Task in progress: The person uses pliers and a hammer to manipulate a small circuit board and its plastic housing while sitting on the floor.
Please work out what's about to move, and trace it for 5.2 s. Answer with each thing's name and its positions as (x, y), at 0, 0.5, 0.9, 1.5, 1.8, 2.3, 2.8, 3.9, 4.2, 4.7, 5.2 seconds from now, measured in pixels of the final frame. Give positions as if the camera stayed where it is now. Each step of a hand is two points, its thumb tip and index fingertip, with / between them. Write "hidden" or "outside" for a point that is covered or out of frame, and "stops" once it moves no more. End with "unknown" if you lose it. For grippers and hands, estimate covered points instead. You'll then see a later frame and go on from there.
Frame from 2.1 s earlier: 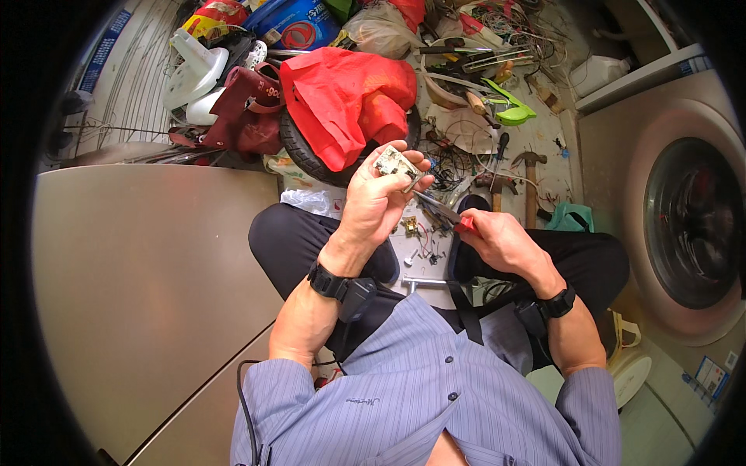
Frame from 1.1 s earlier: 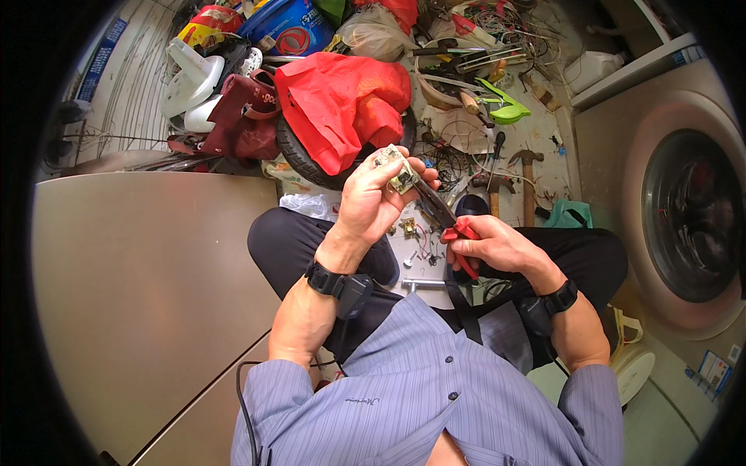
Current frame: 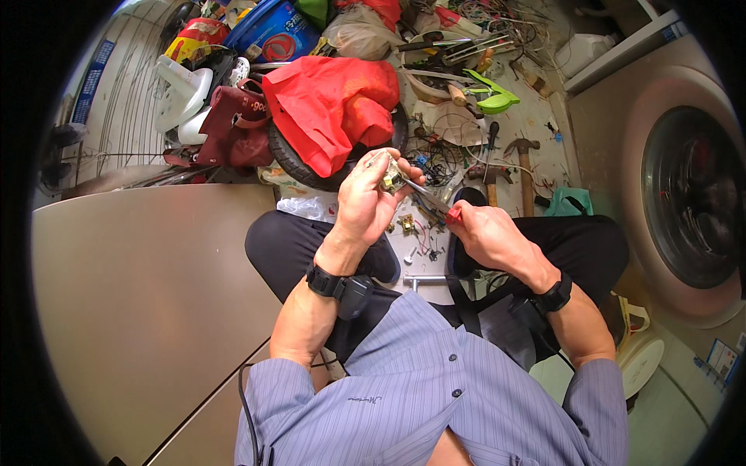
red-handled long-nose pliers: (448, 211) (445, 216) (438, 217) (439, 198) (439, 198) (435, 214) (434, 214) (431, 221) (432, 217) stops
left hand: (378, 154)/(395, 153) (370, 148)/(387, 146) (364, 148)/(380, 145) (357, 148)/(371, 147) (365, 151)/(380, 149) (364, 151)/(380, 146) (369, 149)/(379, 143) (366, 148)/(377, 148) (372, 148)/(381, 148) (382, 149)/(391, 150) (373, 140)/(384, 142)
right hand: (452, 223)/(462, 218) (442, 239)/(453, 247) (443, 233)/(444, 247) (454, 208)/(452, 198) (459, 207)/(458, 199) (437, 230)/(442, 230) (429, 233)/(433, 240) (425, 240)/(428, 249) (430, 237)/(434, 243) (441, 227)/(447, 225) (435, 232)/(441, 245)

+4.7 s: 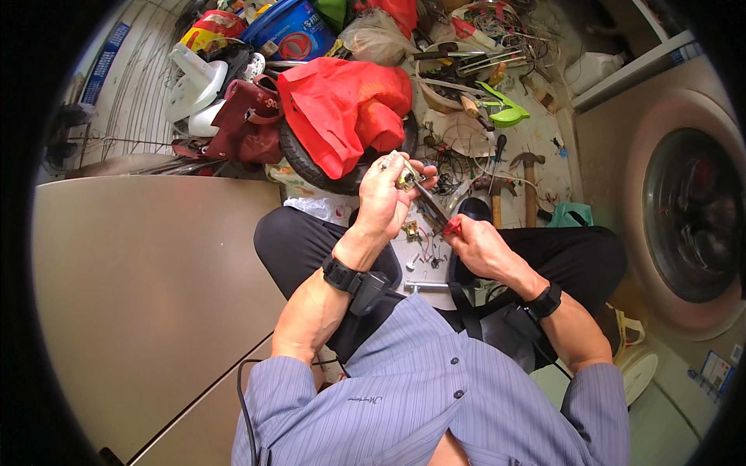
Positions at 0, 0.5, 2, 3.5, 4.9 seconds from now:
red-handled long-nose pliers: (446, 223) (445, 221) (448, 207) (444, 203) (443, 212)
white plastic housing with metal contacts: (403, 175) (403, 168) (397, 178) (386, 166) (390, 161)
left hand: (396, 155)/(406, 157) (390, 145)/(400, 149) (393, 152)/(402, 161) (369, 147)/(386, 148) (389, 156)/(394, 144)
right hand: (449, 235)/(454, 234) (446, 240)/(451, 253) (460, 213)/(456, 204) (446, 212)/(448, 204) (439, 228)/(440, 239)

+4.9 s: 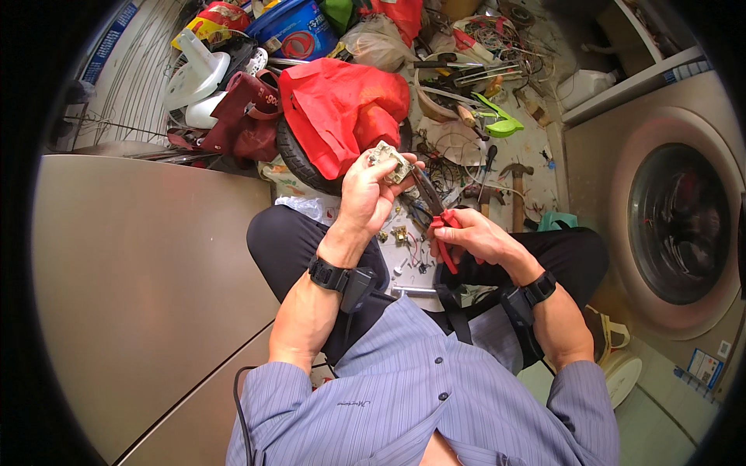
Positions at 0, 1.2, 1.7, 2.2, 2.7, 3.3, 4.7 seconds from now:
red-handled long-nose pliers: (439, 216) (437, 211) (438, 203) (434, 217) (435, 223) (433, 251) (440, 218)
left hand: (390, 158)/(395, 147) (389, 152)/(397, 157) (385, 155)/(395, 159) (386, 148)/(390, 149) (394, 156)/(395, 155) (401, 165)/(409, 166) (390, 184)/(394, 149)
right hand: (435, 230)/(435, 242) (433, 230)/(438, 231) (448, 210)/(449, 202) (429, 232)/(424, 235) (426, 242)/(435, 251) (439, 272)/(447, 269) (447, 230)/(453, 227)

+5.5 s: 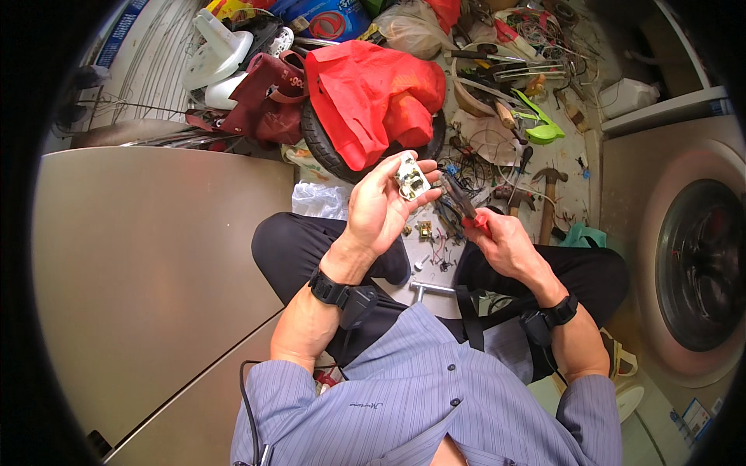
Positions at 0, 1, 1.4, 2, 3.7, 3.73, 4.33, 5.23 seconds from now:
white plastic housing with metal contacts: (410, 178) (422, 183) (428, 179) (432, 185) (414, 168) (415, 168) (417, 172) (409, 167)
left hand: (396, 161)/(416, 153) (426, 206)/(430, 167) (427, 201)/(439, 165) (428, 199)/(443, 167) (412, 180)/(417, 155) (413, 181)/(418, 156) (416, 189)/(417, 164) (413, 173)/(414, 149)
right hand: (472, 229)/(473, 220) (484, 218)/(485, 210) (472, 226)/(476, 222) (459, 239)/(466, 247) (474, 220)/(472, 206) (474, 220)/(472, 206) (472, 221)/(472, 208) (469, 216)/(470, 203)

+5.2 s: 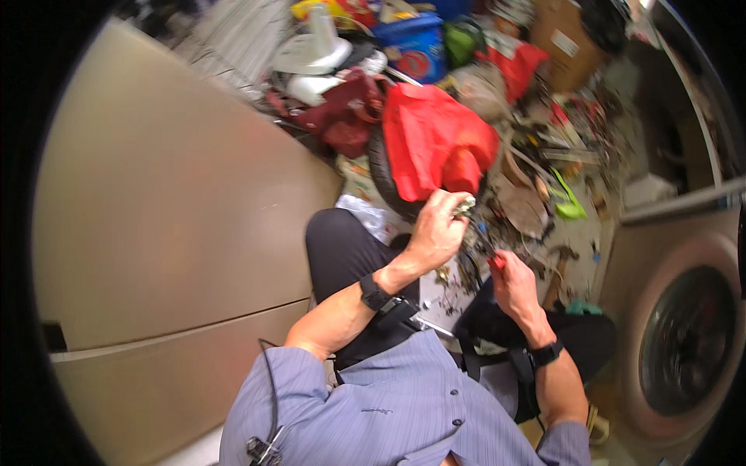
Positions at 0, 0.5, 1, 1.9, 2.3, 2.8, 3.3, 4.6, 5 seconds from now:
red-handled long-nose pliers: (493, 254) (496, 252) (499, 262) hidden hidden hidden (517, 244) (523, 249) (521, 255)
white plastic housing with metal contacts: (464, 206) (346, 159) (361, 203) (365, 163) (362, 164) (355, 168) stops
left hand: (459, 215)/(465, 196) (364, 159)/(367, 162) (371, 200)/(373, 202) (365, 170)/(364, 163) (366, 168)/(362, 160) (353, 159)/(354, 149) (356, 107)/(366, 114) (412, 312)/(408, 314) (430, 307)/(423, 303)
right hand: (492, 265)/(496, 254) (493, 263)/(496, 253) (493, 272)/(495, 262) (501, 286)/(497, 277) (501, 288)/(500, 280) (498, 281)/(498, 275) (514, 262)/(517, 255) (532, 263)/(535, 255) (527, 268)/(531, 258)

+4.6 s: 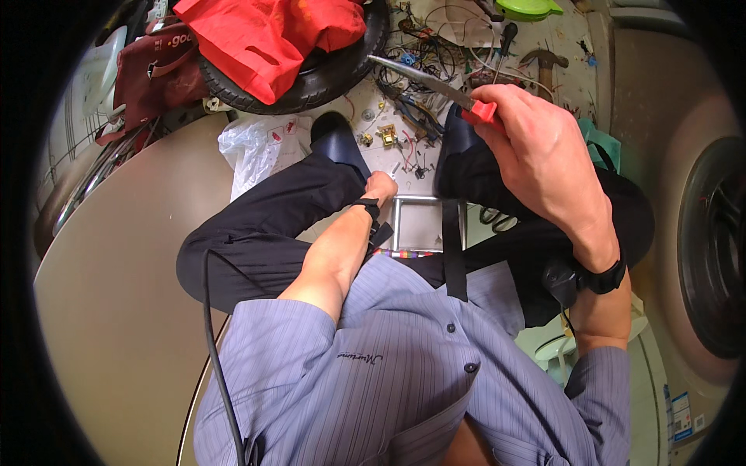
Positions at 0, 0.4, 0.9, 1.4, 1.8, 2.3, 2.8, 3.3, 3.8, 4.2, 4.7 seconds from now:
red-handled long-nose pliers: (463, 101) (464, 110) (464, 111) (462, 95) (443, 104) (453, 93) (466, 106) (464, 110) (464, 106) (482, 81) (433, 53)
small white plastic knob: (394, 171) (399, 166) (397, 160) (332, 106) hidden hidden hidden hidden hidden hidden hidden
small round metal piece: (368, 114) (368, 114) (368, 114) (368, 114) (368, 114) (368, 114) (368, 114) (372, 108) (375, 102) (370, 111) (317, 212)
left hand: (387, 182)/(383, 185) (400, 172)/(392, 170) (401, 166)/(397, 163) (324, 118)/(326, 124) (251, 40)/(255, 35) (391, 116)/(379, 122) (398, 133)/(380, 129) (374, 115)/(368, 109) (384, 115)/(376, 108) (386, 112)/(380, 105) (359, 93)/(360, 84)
right hand: (488, 120)/(490, 107) (484, 128)/(484, 110) (490, 128)/(488, 120) (480, 110)/(490, 106) (471, 116)/(477, 109) (492, 110)/(496, 105) (496, 123)/(498, 116) (490, 124)/(491, 120) (486, 122)/(492, 113) (497, 102)/(502, 88) (458, 72)/(465, 59)

